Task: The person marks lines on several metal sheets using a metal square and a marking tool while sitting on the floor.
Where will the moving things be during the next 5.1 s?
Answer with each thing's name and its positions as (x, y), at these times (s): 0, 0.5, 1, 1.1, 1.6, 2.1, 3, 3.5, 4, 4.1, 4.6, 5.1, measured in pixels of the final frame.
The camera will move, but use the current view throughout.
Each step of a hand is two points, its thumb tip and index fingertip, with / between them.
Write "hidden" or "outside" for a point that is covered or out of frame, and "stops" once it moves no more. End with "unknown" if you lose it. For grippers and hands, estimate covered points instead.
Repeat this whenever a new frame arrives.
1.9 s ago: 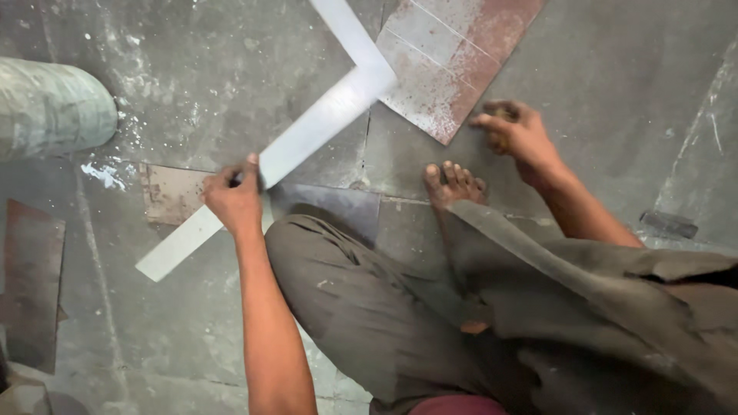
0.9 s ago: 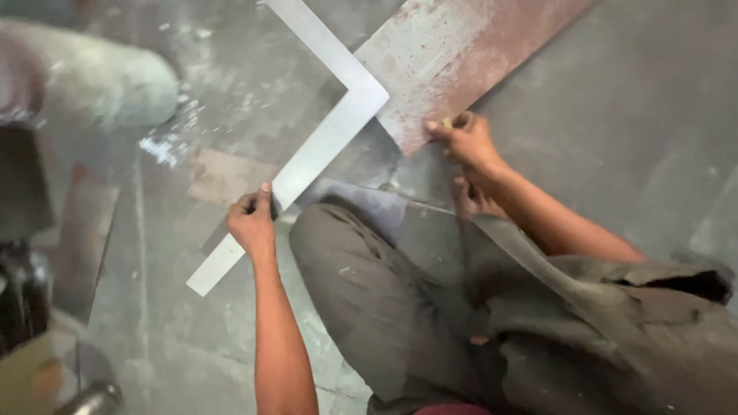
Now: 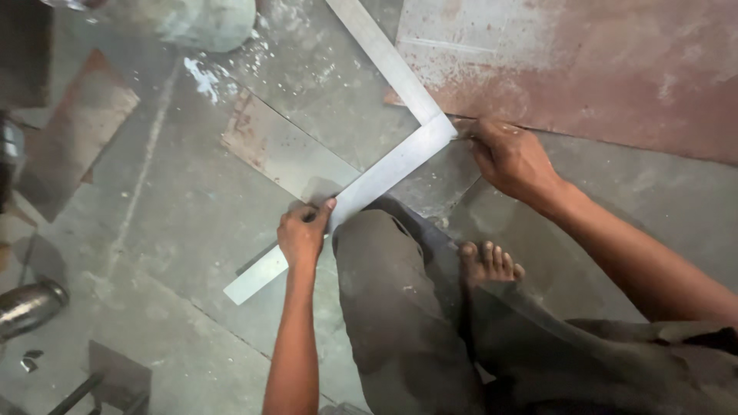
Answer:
L-shaped metal square: (381, 179) (379, 176) (382, 184) (381, 183) (384, 183) (390, 178) (395, 178) (401, 176) (400, 179) (404, 178) (307, 243) (272, 267)
small yellow marking tool: (464, 135) (467, 54) (461, 48) (460, 46) (454, 41) (507, 69) (513, 41) hidden hidden hidden hidden hidden
left hand: (333, 203)/(316, 214) (334, 196)/(316, 212) (339, 198)/(317, 207) (338, 198)/(319, 211) (339, 201)/(320, 217) (345, 196)/(324, 216) (350, 198)/(329, 218) (354, 195)/(331, 222) (356, 194)/(333, 213) (359, 201)/(337, 221) (278, 280)/(272, 285) (265, 307)/(266, 312)
right hand: (472, 146)/(469, 133) (478, 62)/(475, 50) (435, 59)/(417, 40) (438, 70)/(421, 44) (480, 54)/(464, 42) (524, 68)/(522, 59) (525, 57)/(523, 46) (469, 59)/(448, 41) (512, 134)/(483, 121) (529, 138)/(507, 122) (492, 221)/(478, 202) (442, 228)/(454, 202)

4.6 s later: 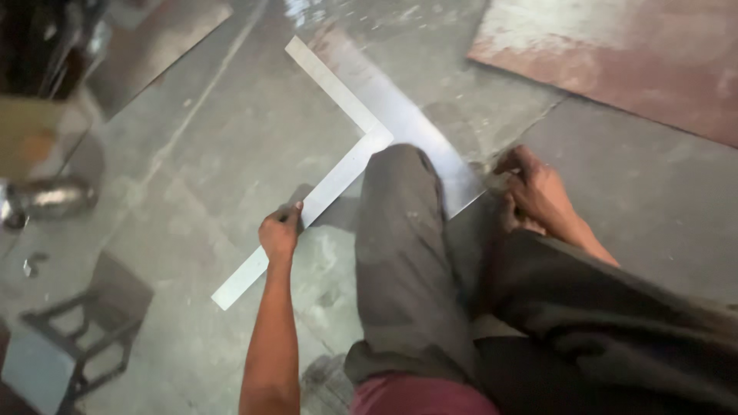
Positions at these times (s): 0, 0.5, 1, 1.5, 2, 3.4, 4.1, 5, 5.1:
L-shaped metal square: (334, 182) (294, 201) (293, 208) (424, 129) (562, 126) (499, 106) stops
shiny metal sheet with a rust-speckled end: (398, 115) (379, 124) (376, 145) (645, 159) (687, 119) stops
narrow metal sheet with rusty edges: (156, 48) (156, 48) (156, 48) (156, 48) (156, 48) (156, 48) (213, 46) (187, 86) (185, 94)
left hand: (299, 205)/(290, 213) (276, 235)/(273, 244) (275, 236)/(271, 246) (380, 187)/(346, 178) (541, 133)/(536, 79) (226, 184)/(209, 206) (258, 185)/(239, 204) (242, 166)/(223, 191) (240, 166)/(222, 190)
right hand: (512, 179)/(503, 163) (463, 186)/(479, 166) (471, 186)/(479, 181) (606, 191)/(613, 208) (653, 219)/(651, 226) unknown

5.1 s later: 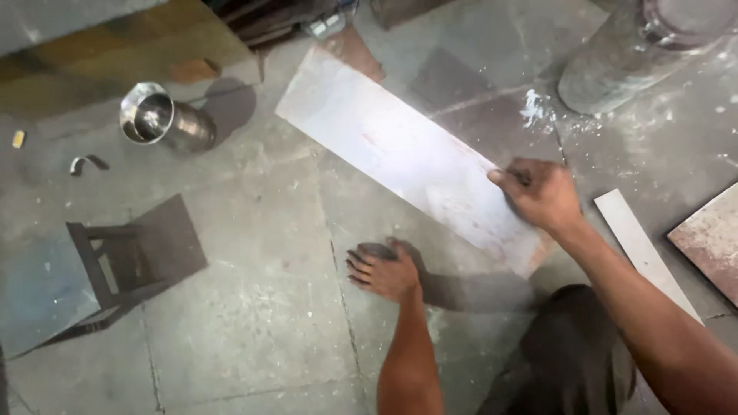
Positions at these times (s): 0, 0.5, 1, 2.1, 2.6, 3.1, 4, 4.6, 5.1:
L-shaped metal square: (652, 267) (652, 267) (652, 267) (728, 410) (716, 399) (724, 401) (728, 405) (732, 401) outside
narrow metal sheet with rusty edges: (409, 159) (447, 79) stops
left hand: (389, 235)/(353, 242) (375, 237)/(339, 248) (651, 307)/(640, 290) (685, 368)/(699, 339) (680, 365)/(689, 334) (684, 364)/(698, 337) (686, 366)/(700, 337) (689, 361)/(704, 335) outside
right hand: (492, 170)/(511, 175) (555, 157)/(563, 140) outside outside outside outside outside outside outside

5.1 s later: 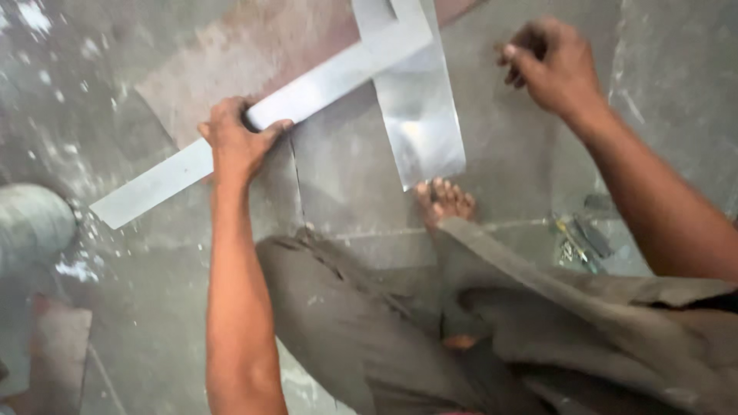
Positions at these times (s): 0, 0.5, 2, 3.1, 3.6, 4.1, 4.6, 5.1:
L-shaped metal square: (311, 93) outside (275, 2) outside (361, 11) (358, 19) (360, 27) outside
small yellow marking tool: (505, 53) outside (415, 66) hidden hidden hidden hidden (449, 47)
left hand: (286, 126)/(257, 113) (257, 5)/outside (256, 28)/outside (381, 35)/(329, 23) (375, 26)/outside (372, 32)/outside (368, 31)/outside (372, 17)/outside
right hand: (510, 50)/(513, 54) outside (417, 71)/(417, 56) (411, 182)/(428, 169) (404, 170)/(421, 167) (389, 183)/(407, 166) (390, 183)/(406, 164) (450, 52)/(446, 36)

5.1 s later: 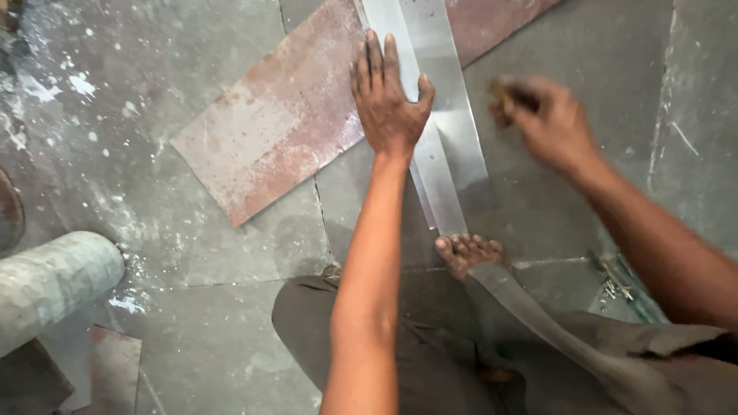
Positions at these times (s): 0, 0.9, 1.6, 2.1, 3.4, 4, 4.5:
L-shaped metal square: (406, 58) (407, 56) (403, 51) (366, 38) (260, 127) (396, 164) (460, 129)
small yellow marking tool: (503, 99) hidden hidden (539, 106) (584, 120) (624, 112) (663, 105)
shiny metal sheet with a rust-speckled end: (443, 75) (443, 75) (443, 75) (443, 75) (443, 75) (480, 150) (492, 146)
left hand: (419, 77)/(387, 34) (411, 74)/(398, 33) (406, 56)/(385, 13) (398, 112)/(355, 97) (288, 306)/(271, 308) (348, 282)/(309, 286) (405, 170)/(373, 145)
right hand: (504, 105)/(499, 87) (432, 19)/(432, 18) (458, 171)/(449, 143) (539, 107)/(533, 91) (565, 121)/(582, 105) (585, 103)/(596, 102) (656, 113)/(656, 99)

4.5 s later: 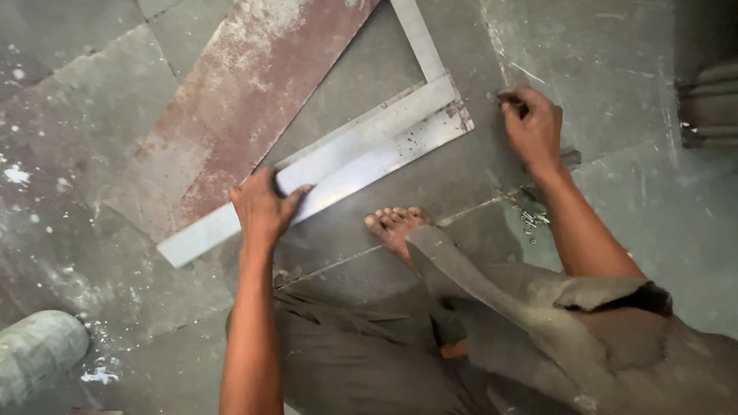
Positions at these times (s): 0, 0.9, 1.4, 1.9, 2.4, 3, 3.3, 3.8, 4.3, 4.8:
L-shaped metal square: (352, 145) (366, 130) (369, 128) (377, 131) (376, 131) (371, 131) (372, 133) (383, 141) (383, 149) (375, 155)
small yellow marking tool: (507, 99) (454, 110) (452, 107) (458, 115) (461, 111) (510, 77) (498, 82) (508, 123) (383, 167) (382, 168)
left hand: (310, 188)/(278, 172) (326, 169)/(303, 148) (328, 167)/(304, 147) (330, 168)/(308, 150) (331, 168)/(307, 150) (328, 170)/(307, 144) (328, 172)/(309, 146) (333, 178)/(314, 156) (334, 183)/(317, 161) (337, 184)/(320, 161)
right hand: (505, 107)/(502, 96) (455, 113)/(455, 103) (461, 113)/(458, 110) (462, 121)/(462, 113) (460, 116)/(461, 110) (505, 78)/(503, 80) (502, 77)/(499, 79) (496, 126)/(496, 119) (383, 173)/(382, 164) (392, 175)/(390, 173)

